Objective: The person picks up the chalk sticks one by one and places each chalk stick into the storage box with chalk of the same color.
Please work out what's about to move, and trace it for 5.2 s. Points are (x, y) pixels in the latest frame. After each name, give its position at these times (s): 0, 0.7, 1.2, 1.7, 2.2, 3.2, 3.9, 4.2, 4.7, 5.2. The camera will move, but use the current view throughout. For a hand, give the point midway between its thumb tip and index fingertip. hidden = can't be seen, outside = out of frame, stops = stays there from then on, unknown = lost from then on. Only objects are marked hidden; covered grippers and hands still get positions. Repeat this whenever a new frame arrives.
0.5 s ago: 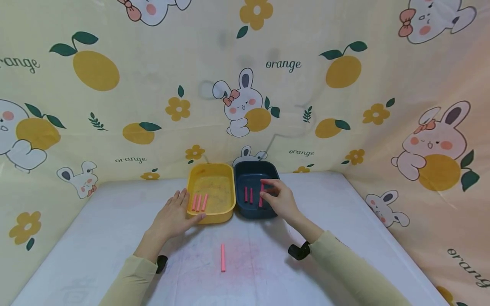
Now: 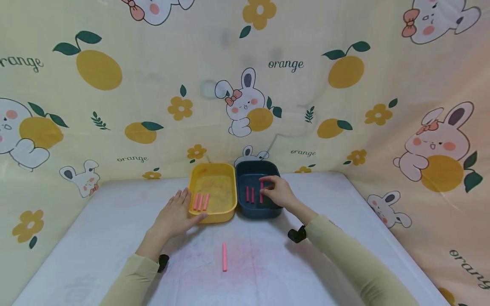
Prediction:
right hand: (265, 185) (261, 186) (260, 185) (260, 188) (262, 184) (249, 205) (230, 244) (225, 251) stops

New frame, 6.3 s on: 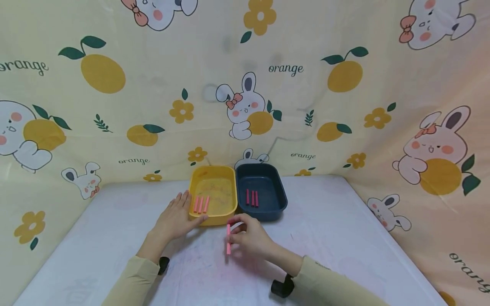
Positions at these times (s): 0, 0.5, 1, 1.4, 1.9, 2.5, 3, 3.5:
pink chalk stick: (228, 239) (229, 213) (222, 200) (218, 201) (214, 202) stops
right hand: (232, 230) (234, 204) (229, 191) (224, 191) (219, 191) (220, 194) stops

